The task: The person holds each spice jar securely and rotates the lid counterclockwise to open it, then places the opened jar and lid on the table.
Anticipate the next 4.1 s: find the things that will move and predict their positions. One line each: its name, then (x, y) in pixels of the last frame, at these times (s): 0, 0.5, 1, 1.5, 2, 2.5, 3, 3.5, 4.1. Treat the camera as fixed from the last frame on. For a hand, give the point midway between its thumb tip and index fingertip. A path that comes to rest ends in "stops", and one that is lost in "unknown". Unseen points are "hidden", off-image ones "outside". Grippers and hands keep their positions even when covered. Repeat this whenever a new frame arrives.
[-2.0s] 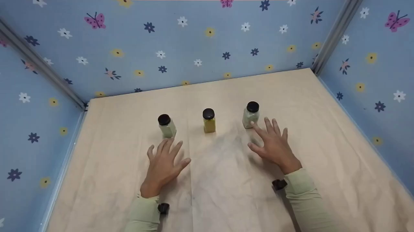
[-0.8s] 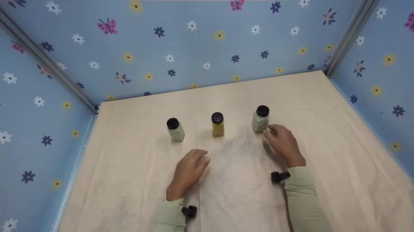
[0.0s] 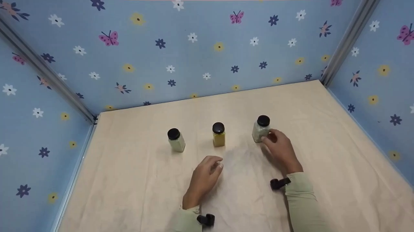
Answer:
left hand: (218, 159) (216, 159) (216, 157) (220, 158) (228, 152) (238, 147) (239, 150) (237, 152) (239, 146)

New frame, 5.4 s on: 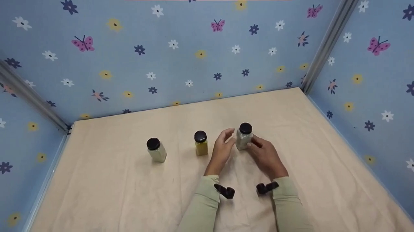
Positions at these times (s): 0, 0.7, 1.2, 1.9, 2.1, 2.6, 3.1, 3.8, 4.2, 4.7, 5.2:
left hand: (230, 130) (235, 126) stops

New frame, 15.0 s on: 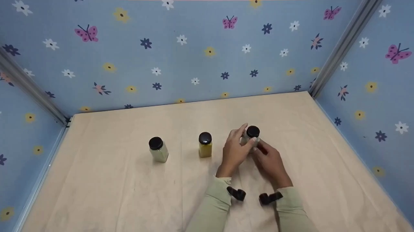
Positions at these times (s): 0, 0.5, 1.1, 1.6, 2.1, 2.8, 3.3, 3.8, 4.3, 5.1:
black screw lid: (253, 131) (253, 131) (252, 131) (253, 131) (253, 131) (253, 130) (247, 129) (241, 132) (239, 135) (243, 144)
left hand: (246, 127) (247, 127) (248, 129) (248, 128) (247, 128) (247, 128) (242, 126) (235, 130) (235, 130) (239, 140)

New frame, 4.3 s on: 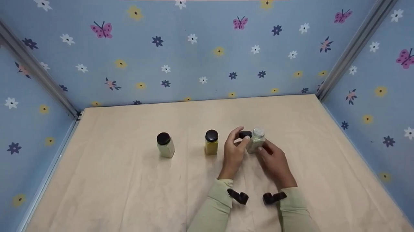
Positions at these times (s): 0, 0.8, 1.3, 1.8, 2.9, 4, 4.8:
black screw lid: (245, 134) (249, 143) (251, 151) (249, 159) (251, 171) (254, 175) (256, 175)
left hand: (241, 129) (245, 139) (246, 148) (245, 157) (245, 172) (248, 174) (251, 173)

